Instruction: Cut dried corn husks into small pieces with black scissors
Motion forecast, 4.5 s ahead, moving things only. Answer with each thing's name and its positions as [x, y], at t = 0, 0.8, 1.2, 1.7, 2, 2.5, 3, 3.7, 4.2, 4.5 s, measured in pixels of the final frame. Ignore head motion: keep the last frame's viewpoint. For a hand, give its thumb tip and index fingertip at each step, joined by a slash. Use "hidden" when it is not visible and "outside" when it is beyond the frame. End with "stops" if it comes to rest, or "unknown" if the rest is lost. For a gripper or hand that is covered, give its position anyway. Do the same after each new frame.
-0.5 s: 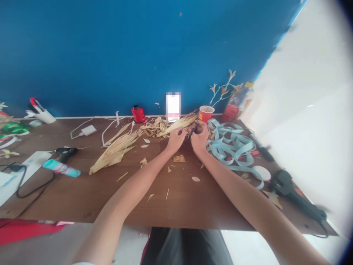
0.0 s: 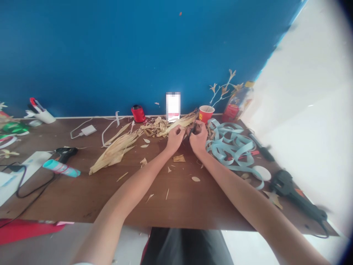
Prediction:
right hand: [189, 130]/[194, 122] [187, 131]/[191, 123] [187, 131]/[192, 121] [189, 129]/[199, 116] [188, 130]/[197, 117] [188, 130]/[196, 118] [191, 130]/[197, 120] [191, 130]/[197, 120] [190, 130]/[195, 120] [190, 131]/[194, 121]

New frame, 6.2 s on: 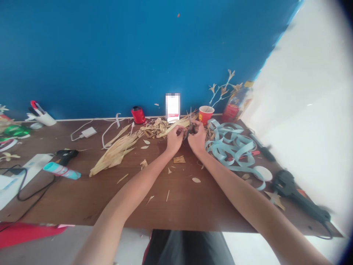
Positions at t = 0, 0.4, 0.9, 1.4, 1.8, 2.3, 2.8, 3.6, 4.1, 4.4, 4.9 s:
black scissors: [191, 127] [193, 127] [193, 126] [201, 128] [198, 125] [192, 128] [191, 130] [189, 130] [189, 130] [187, 132] [181, 134]
small corn husk piece: [185, 130] [179, 128] [147, 142] stops
rectangular corn husk piece: [179, 160] [179, 160] [179, 160] [179, 160] [177, 156] [181, 128] [181, 131] [181, 132] [181, 132] [175, 129] [171, 125]
left hand: [184, 130]/[185, 130] [178, 127]/[179, 126] [145, 141]/[149, 137] [160, 150]/[163, 145] [174, 156]/[176, 154] [180, 130]/[178, 128] [178, 132]/[180, 131] [179, 134]/[182, 133] [178, 136]/[181, 133] [178, 131]/[177, 129] [174, 125]/[169, 123]
right hand: [187, 132]/[192, 122] [190, 132]/[194, 123] [189, 129]/[193, 125] [197, 125]/[201, 125] [194, 125]/[198, 123] [186, 130]/[191, 123] [186, 132]/[188, 125] [186, 133]/[188, 125] [186, 133]/[188, 126] [184, 134]/[185, 130] [181, 139]/[179, 134]

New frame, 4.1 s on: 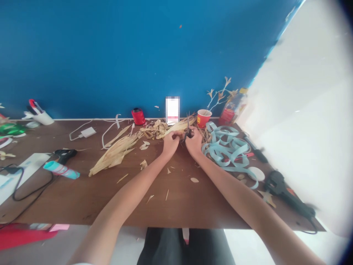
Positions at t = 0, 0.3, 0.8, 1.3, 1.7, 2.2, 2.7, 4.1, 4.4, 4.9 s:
black scissors: [188, 132] [186, 134] [180, 135] stops
rectangular corn husk piece: [181, 134] [175, 131] [172, 127] stops
left hand: [177, 138]/[181, 135] [178, 133]/[177, 130] [174, 127]/[170, 125] [176, 128]/[171, 126] stops
right hand: [186, 135]/[187, 128] [184, 135]/[184, 132] [181, 140]/[179, 136] stops

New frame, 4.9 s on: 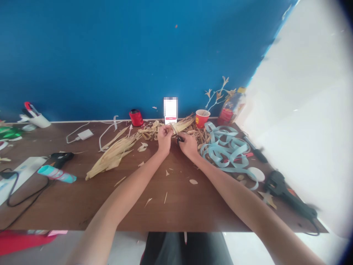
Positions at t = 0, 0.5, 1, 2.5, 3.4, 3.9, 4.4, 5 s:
black scissors: [179, 137] [185, 133] [190, 132] [180, 134] [179, 136] [177, 137] [177, 137] [184, 134]
rectangular corn husk piece: [170, 130] [176, 129] [181, 131] [171, 131] [169, 129] [169, 130] [168, 130] [174, 132]
left hand: [172, 131]/[170, 127] [179, 132]/[174, 125] [180, 132]/[181, 127] [173, 128]/[170, 130] [172, 128]/[167, 129] [171, 127]/[169, 128] [167, 126]/[169, 131] [177, 132]/[172, 128]
right hand: [180, 141]/[176, 137] [185, 137]/[183, 132] [186, 132]/[188, 127] [180, 139]/[179, 133] [178, 140]/[176, 135] [178, 141]/[175, 136] [179, 142]/[175, 138] [181, 136]/[186, 132]

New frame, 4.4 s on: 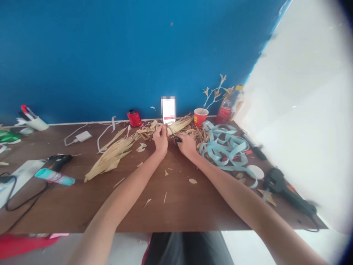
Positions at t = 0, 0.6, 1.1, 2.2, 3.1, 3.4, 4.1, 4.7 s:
black scissors: [176, 137] [183, 134] [181, 136] [179, 138] [176, 130] [179, 129] [183, 128] [178, 133]
rectangular corn husk piece: [166, 130] [172, 132] [171, 131] [171, 131] [170, 131] [173, 129] [176, 131] [172, 130]
left hand: [165, 126]/[168, 131] [175, 132]/[170, 127] [171, 129]/[169, 132] [174, 130]/[171, 130] [170, 129]/[168, 129] [174, 131]/[170, 127] [175, 131]/[177, 131] [174, 130]/[171, 128]
right hand: [178, 142]/[174, 138] [180, 136]/[184, 132] [178, 140]/[179, 135] [180, 141]/[178, 139] [177, 134]/[175, 133] [179, 132]/[177, 130] [181, 133]/[184, 124] [178, 137]/[180, 126]

